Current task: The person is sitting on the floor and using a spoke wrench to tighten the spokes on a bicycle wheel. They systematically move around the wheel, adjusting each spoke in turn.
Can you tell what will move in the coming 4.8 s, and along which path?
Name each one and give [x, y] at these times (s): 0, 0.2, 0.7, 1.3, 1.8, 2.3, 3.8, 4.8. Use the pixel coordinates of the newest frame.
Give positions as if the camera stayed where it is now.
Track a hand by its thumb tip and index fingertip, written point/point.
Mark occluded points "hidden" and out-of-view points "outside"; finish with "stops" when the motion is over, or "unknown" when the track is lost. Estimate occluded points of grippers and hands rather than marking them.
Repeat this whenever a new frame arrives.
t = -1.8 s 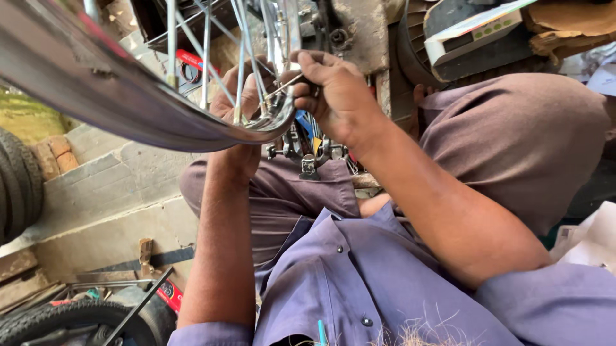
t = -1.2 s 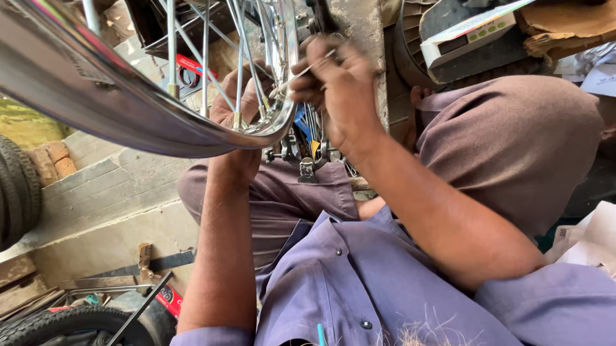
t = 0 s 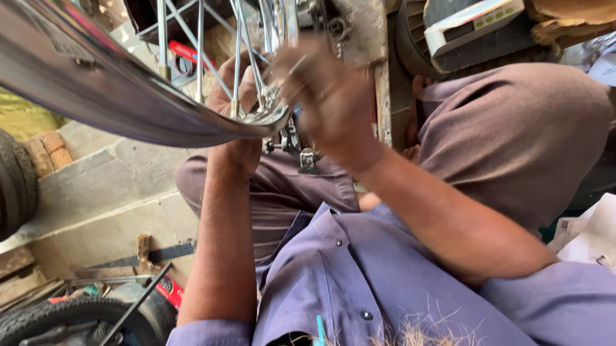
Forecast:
chrome spoked wheel: [162, 63] [159, 62] [160, 63] [159, 52] [153, 54] [149, 50] [154, 51] [138, 43]
small metal spoke wrench: [289, 73] [284, 75] [299, 71] [327, 46] [326, 45] [319, 49] [303, 64] [322, 47]
left hand: [248, 74]/[256, 55] [253, 74]/[258, 59] [255, 69]/[270, 58] [267, 76]/[273, 71] [264, 88]/[281, 84] [258, 84]/[265, 77] [261, 83]/[253, 63] [247, 95]/[237, 72]
right hand: [285, 71]/[280, 58] [273, 78]/[269, 67] [312, 45]/[305, 33] [346, 18]/[338, 5] [342, 16]/[335, 6] [334, 21]/[327, 11] [313, 36]/[304, 32] [335, 19]/[327, 8]

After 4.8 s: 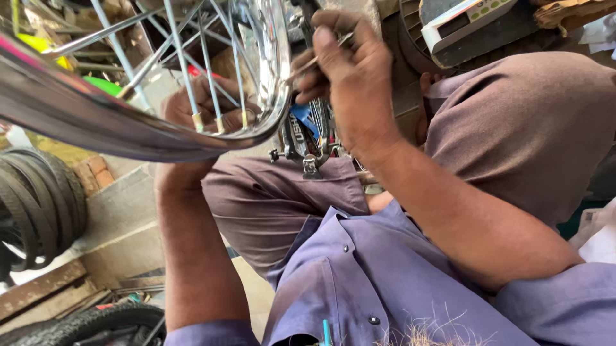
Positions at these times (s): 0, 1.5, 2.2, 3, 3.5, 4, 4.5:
chrome spoked wheel: [152, 75] [155, 82] [152, 87] [149, 85] [150, 79] [157, 81] [154, 90]
small metal spoke wrench: [316, 60] [304, 76] [292, 86] [279, 88] [284, 85] [281, 80] [269, 114]
left hand: [250, 111]/[240, 90] [250, 118]/[237, 108] [236, 129]/[232, 121] [261, 144]/[243, 115] [262, 144]/[243, 113] [261, 142]/[243, 110] [258, 146]/[243, 117]
right hand: [324, 32]/[318, 23] [306, 48]/[301, 27] [287, 67]/[283, 47] [286, 85]/[286, 75] [292, 70]/[289, 60] [282, 43]/[275, 38] [265, 115]/[260, 91]

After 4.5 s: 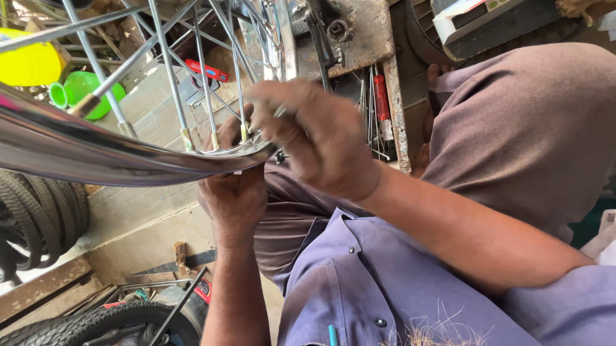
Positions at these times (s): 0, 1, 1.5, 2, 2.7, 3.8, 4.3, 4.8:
small metal spoke wrench: [272, 117] [273, 93] [287, 125] [275, 105] [285, 117] [275, 96] [285, 115] [279, 91]
right hand: [269, 118]/[262, 93] [287, 47]/[266, 44] [278, 119]/[268, 100] [294, 104]/[284, 87] [254, 151]/[250, 125] [277, 70]/[263, 55] [263, 151]/[258, 134] [294, 49]/[279, 33]

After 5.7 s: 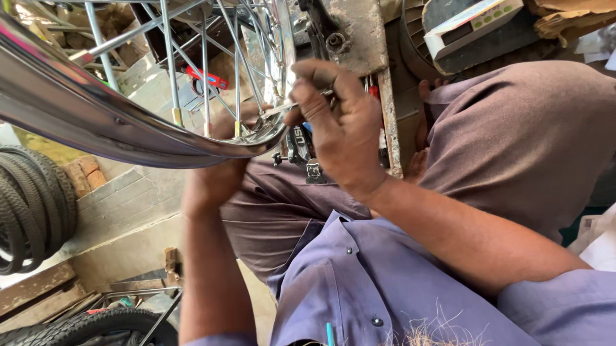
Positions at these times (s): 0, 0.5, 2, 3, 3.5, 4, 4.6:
chrome spoked wheel: [154, 77] [153, 73] [158, 82] [173, 92] [173, 87] stops
small metal spoke wrench: [294, 104] [303, 72] [297, 88] [305, 85] [301, 76] [292, 83] [295, 77]
left hand: [262, 131]/[261, 104] [261, 140]/[259, 119] [261, 136]/[256, 112] [265, 139]/[263, 131] [265, 137]/[257, 111] stops
right hand: [303, 92]/[297, 77] [313, 42]/[304, 29] [307, 75]/[305, 71] [313, 64]/[304, 59] [316, 46]/[303, 43] [306, 47]/[291, 44] [309, 41]/[298, 40]

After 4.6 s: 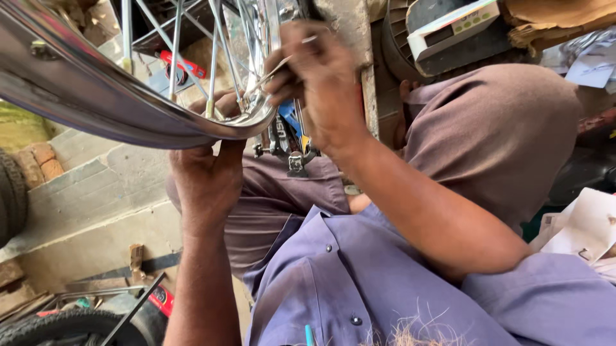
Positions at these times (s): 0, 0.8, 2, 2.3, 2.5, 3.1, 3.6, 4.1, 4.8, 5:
chrome spoked wheel: [149, 63] [150, 69] [143, 67] [143, 68] [146, 64] [142, 66] [150, 70] [148, 67] [151, 72] [154, 76]
small metal spoke wrench: [281, 65] [287, 94] [299, 52] [301, 54] [303, 51] [297, 54] [274, 78] [273, 81] [284, 75] [285, 60]
left hand: [247, 125]/[237, 99] [244, 126]/[229, 102] [245, 80]/[254, 87] [245, 78]/[251, 92] [239, 92]/[253, 89] [225, 97]/[248, 86] [262, 132]/[248, 96] [260, 122]/[242, 93] [266, 120]/[252, 95] [263, 119]/[254, 93]
right hand: [297, 29]/[285, 27] [271, 126]/[270, 109] [318, 19]/[301, 21] [319, 17]/[301, 16] [318, 18]/[303, 17] [303, 29]/[295, 30] [276, 50]/[271, 48] [247, 105]/[248, 86] [294, 39]/[280, 45] [292, 56]/[287, 44]

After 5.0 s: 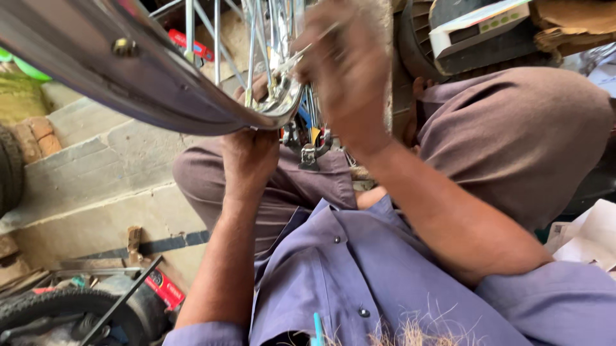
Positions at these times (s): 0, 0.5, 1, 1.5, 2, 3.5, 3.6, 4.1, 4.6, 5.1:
chrome spoked wheel: [168, 56] [167, 54] [168, 52] [168, 44] [159, 45] [166, 49] [164, 47] [163, 42] [159, 43] [141, 37]
small metal spoke wrench: [308, 48] [309, 49] [338, 32] [333, 38] [332, 41] [326, 45] [319, 53] [312, 55] [311, 58] [286, 79]
left hand: [276, 108]/[269, 81] [267, 115]/[263, 88] [247, 90]/[243, 68] [265, 63]/[285, 67] [280, 68]/[281, 81] [273, 75]/[283, 71] [272, 76]/[279, 61] [267, 75]/[264, 56] [261, 81]/[268, 61] [255, 118]/[250, 86]
right hand: [316, 45]/[311, 32] [309, 47]/[301, 39] [359, 7]/[344, 11] [359, 9]/[341, 5] [356, 4]/[342, 1] [340, 15]/[330, 19] [334, 27]/[324, 24] [336, 22]/[323, 23] [331, 22]/[317, 25] [292, 66]/[288, 54]

